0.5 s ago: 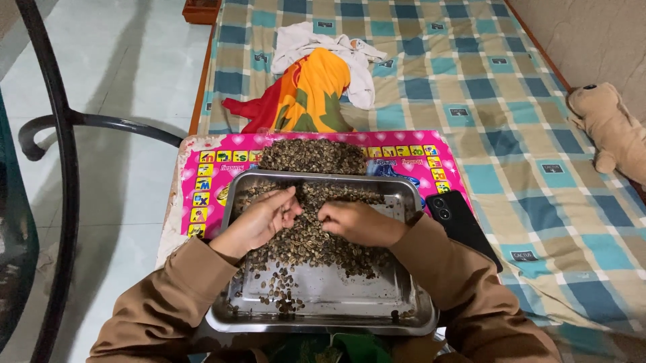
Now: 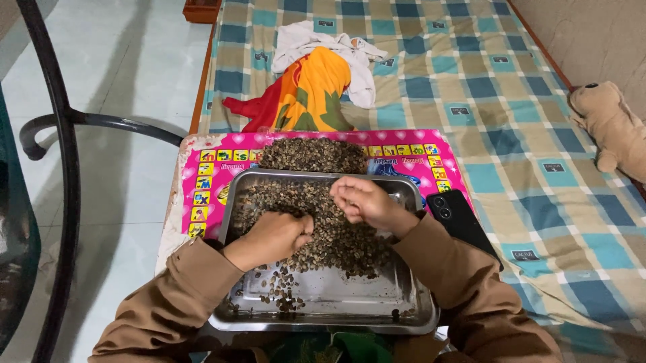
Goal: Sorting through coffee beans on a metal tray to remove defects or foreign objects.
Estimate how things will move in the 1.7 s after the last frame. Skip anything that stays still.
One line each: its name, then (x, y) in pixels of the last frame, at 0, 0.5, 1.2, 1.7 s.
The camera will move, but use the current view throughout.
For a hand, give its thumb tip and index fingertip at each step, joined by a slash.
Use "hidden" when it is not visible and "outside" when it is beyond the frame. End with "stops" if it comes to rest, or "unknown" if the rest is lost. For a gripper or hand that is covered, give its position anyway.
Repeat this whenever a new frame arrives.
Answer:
left hand: (307, 238)/(305, 229) (289, 180)/(291, 199) (306, 207)/(305, 219) (284, 181)/(294, 207)
right hand: (341, 188)/(334, 193) (330, 228)/(321, 211) (332, 201)/(326, 201) (333, 194)/(336, 207)

